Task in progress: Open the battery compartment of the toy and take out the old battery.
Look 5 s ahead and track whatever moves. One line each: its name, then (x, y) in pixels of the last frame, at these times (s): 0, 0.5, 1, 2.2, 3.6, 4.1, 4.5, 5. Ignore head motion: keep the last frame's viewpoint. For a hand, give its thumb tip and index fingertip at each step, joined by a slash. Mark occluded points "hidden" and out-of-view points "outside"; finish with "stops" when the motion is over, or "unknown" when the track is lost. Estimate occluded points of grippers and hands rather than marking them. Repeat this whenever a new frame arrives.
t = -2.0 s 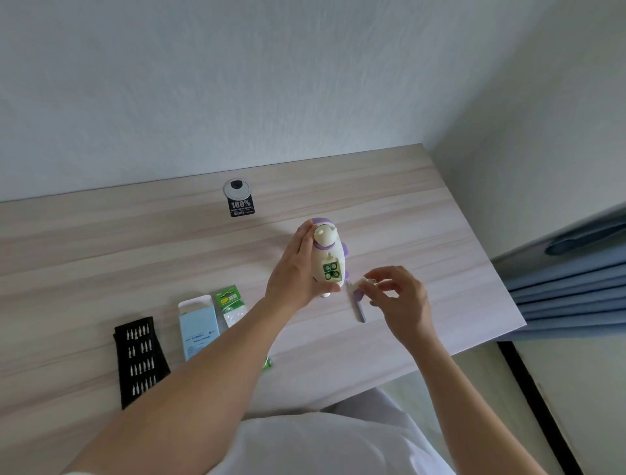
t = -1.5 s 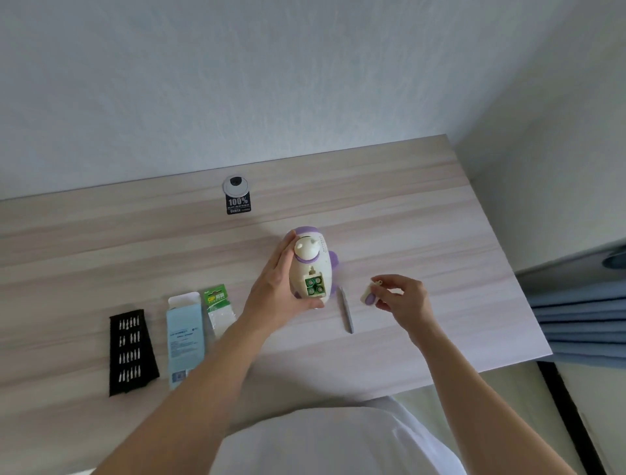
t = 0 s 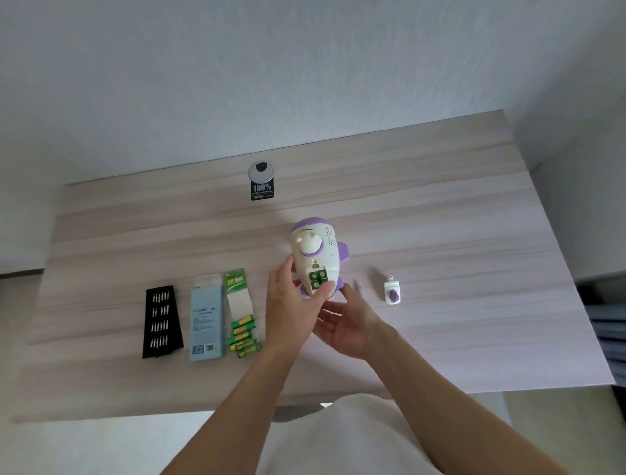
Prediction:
white and purple toy bubble gun: (316, 257) (314, 254) (298, 225) (272, 184) (268, 162) (245, 183) (259, 206) (281, 249)
bunch of green and gold batteries: (318, 279) (311, 276) (294, 255) (269, 249) (256, 253) (239, 263) (238, 280) (242, 306)
left hand: (333, 283)/(298, 255) (334, 273)/(312, 264) (314, 255)/(290, 223) (248, 218)/(278, 203) (248, 222)/(272, 213) (241, 232)/(253, 226) (239, 251)/(256, 246) (243, 283)/(263, 279)
right hand: (327, 280)/(308, 305) (326, 276)/(306, 292) (335, 247)/(312, 249) (317, 197)/(344, 164) (312, 164)/(336, 120) (278, 202)/(319, 171) (303, 260)/(327, 217) (313, 300)/(329, 271)

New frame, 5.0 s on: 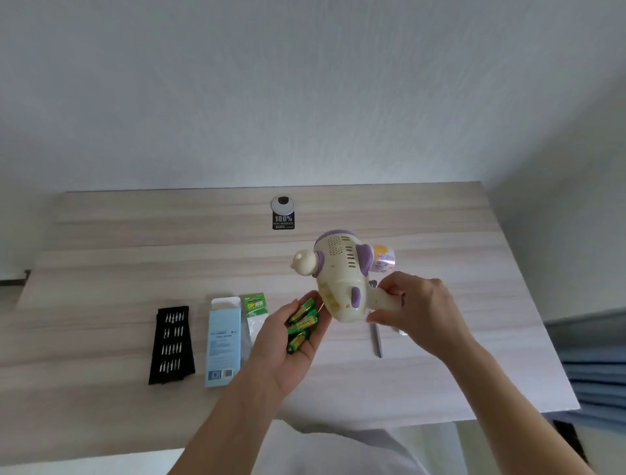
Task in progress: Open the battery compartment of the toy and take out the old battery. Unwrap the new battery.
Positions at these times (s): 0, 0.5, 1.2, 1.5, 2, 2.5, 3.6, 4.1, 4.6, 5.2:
white and purple toy bubble gun: (344, 274) (335, 286) (355, 298) (346, 295) stops
bunch of green and gold batteries: (302, 324) (277, 326) (277, 351) (282, 358) (275, 361) (291, 390) (136, 362) (142, 338) (162, 332) (175, 325)
green and gold AA battery: hidden hidden hidden hidden hidden hidden hidden hidden (179, 332) (223, 302)
left hand: (305, 303)/(322, 300) (282, 306)/(298, 303) (288, 331)/(303, 326) (299, 349)/(303, 331) (286, 343)/(303, 338) (298, 366)/(312, 355) (149, 348)/(155, 325) (149, 325)/(157, 317) (172, 321)/(177, 313) (198, 320)/(195, 319)
right hand: (367, 322)/(381, 297) (332, 333)/(344, 335) (336, 327)/(346, 335) (333, 329)/(343, 331) (337, 342)/(349, 333) (351, 394)/(356, 394) (137, 367)/(132, 375) (135, 355)/(130, 349) (174, 332)/(175, 333) (220, 302)/(217, 304)

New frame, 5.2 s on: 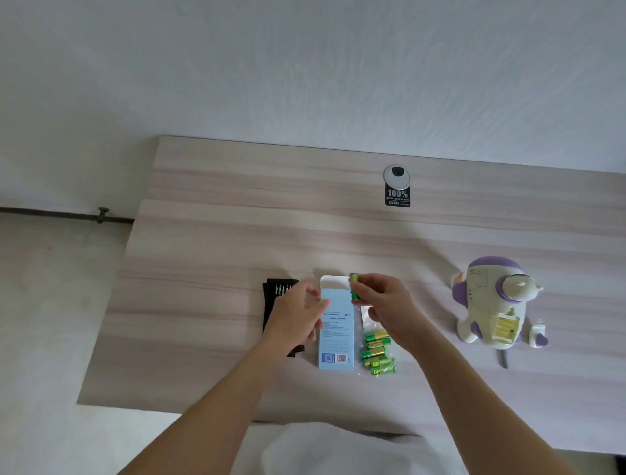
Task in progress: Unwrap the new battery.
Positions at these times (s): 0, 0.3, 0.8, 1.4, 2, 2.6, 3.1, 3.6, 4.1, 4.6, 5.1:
bunch of green and gold batteries: (308, 307) (308, 303) (308, 297) (296, 305) (294, 310) (290, 312) (292, 316) (298, 307) (304, 297) (338, 300) (317, 302)
green and gold AA battery: (354, 287) (344, 280) (336, 285) (355, 290) (335, 288) (323, 299) hidden hidden hidden hidden hidden
light blue cardboard box: (336, 325) (337, 326) (335, 325) (326, 324) (322, 332) (319, 334) (320, 335) (323, 336) (325, 330) (326, 331) (331, 324)
left hand: (322, 301)/(318, 299) (332, 302)/(327, 286) (325, 293)/(326, 295) (317, 300)/(318, 305) (314, 305)/(314, 312) (310, 307)/(313, 313) (312, 309)/(313, 316) (308, 316)/(312, 306) (311, 290)/(314, 290) (327, 301)/(344, 288) (309, 304)/(324, 294)
right hand: (351, 286)/(346, 287) (342, 287)/(346, 281) (337, 286)/(335, 286) (332, 291)/(326, 292) (332, 295)/(324, 276) (331, 297)/(324, 287) (342, 293)/(335, 283) (345, 295)/(337, 300) (345, 291)/(338, 297) (348, 290)/(339, 296) (355, 288)/(345, 294)

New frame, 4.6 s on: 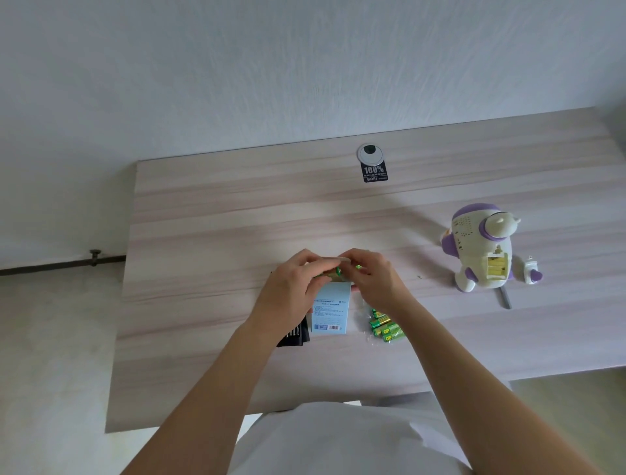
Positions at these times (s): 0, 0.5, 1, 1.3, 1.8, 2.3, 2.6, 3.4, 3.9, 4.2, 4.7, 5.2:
bunch of green and gold batteries: (335, 271) (315, 278) (296, 284) (322, 262) hidden hidden hidden hidden hidden hidden hidden hidden
light blue cardboard box: (331, 305) (334, 297) (333, 296) (333, 296) (336, 292) (338, 297) (333, 307) (327, 306) stops
green and gold AA battery: hidden hidden hidden hidden hidden hidden hidden (381, 304) (381, 304) (382, 299) (381, 295) (414, 291)
left hand: (324, 275)/(338, 259) (307, 280)/(320, 267) (298, 288)/(299, 276) (329, 266)/(327, 254) (336, 270)/(341, 265) (279, 309)/(282, 301) (268, 327)/(274, 322) (342, 310)/(342, 310) (384, 314)/(383, 308) (384, 313)/(381, 307) (383, 315)/(380, 308) (381, 303)/(388, 296)
right hand: (343, 262)/(336, 271) (349, 259)/(341, 267) (347, 256)/(340, 266) (347, 257)/(339, 266) (355, 255)/(345, 262) (345, 251)/(341, 257) (335, 261)/(334, 263) (404, 286)/(402, 280) (397, 306)/(388, 297) (386, 298)/(384, 295) (391, 295)/(390, 290) (427, 295)/(424, 289)

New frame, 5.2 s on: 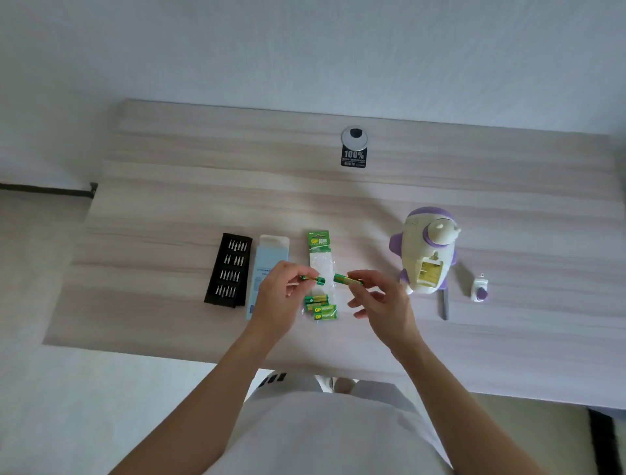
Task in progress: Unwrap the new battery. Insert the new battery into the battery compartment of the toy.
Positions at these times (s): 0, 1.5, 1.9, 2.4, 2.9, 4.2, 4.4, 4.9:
green and gold AA battery: (312, 279) (443, 294) (439, 278) (415, 260) (412, 270) (409, 274) (419, 271) (427, 270)
green and gold AA battery: (347, 280) (472, 284) (453, 284) (468, 279) (459, 277) (458, 277) stops
left hand: (309, 283)/(316, 278) (436, 286)/(442, 278) (433, 280)/(440, 271) (414, 268)/(416, 259) (410, 276)/(407, 267) (421, 272)/(412, 268) (427, 276)/(425, 270) (428, 269)/(418, 255)
right hand: (353, 285)/(349, 278) (489, 292)/(486, 290) (461, 292)/(465, 280) (474, 285)/(489, 277) (462, 283)/(475, 279) (461, 287)/(475, 274) (457, 287)/(468, 280) (459, 290)/(467, 284)

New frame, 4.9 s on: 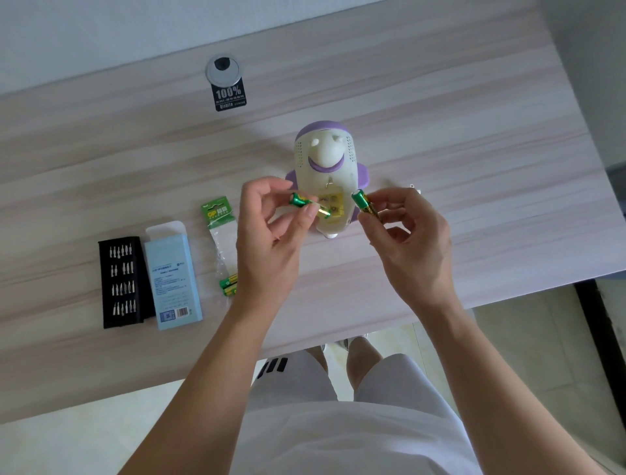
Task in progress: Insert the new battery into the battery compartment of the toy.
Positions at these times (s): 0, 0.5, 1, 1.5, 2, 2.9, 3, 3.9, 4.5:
green and gold AA battery: (309, 205) (306, 195) (321, 198) (321, 197) (320, 196) (322, 194) (323, 193) (327, 202) (327, 200)
green and gold AA battery: (365, 205) (363, 202) (360, 201) (356, 199) (360, 199) (362, 195) (355, 191) (343, 198) (339, 199)
left hand: (311, 204)/(292, 189) (300, 202)/(302, 198) (325, 201)/(329, 179) (318, 197)/(315, 181) (316, 201)/(314, 188) (320, 202)/(315, 188) (321, 202)/(316, 188) (320, 207)/(316, 197) (320, 206)/(320, 196)
right hand: (364, 216)/(370, 206) (361, 213)/(364, 197) (358, 210)/(372, 189) (363, 202)/(367, 180) (363, 205)/(362, 185) (360, 203)/(374, 185) (352, 201)/(366, 182) (343, 204)/(349, 192) (343, 202)/(343, 193)

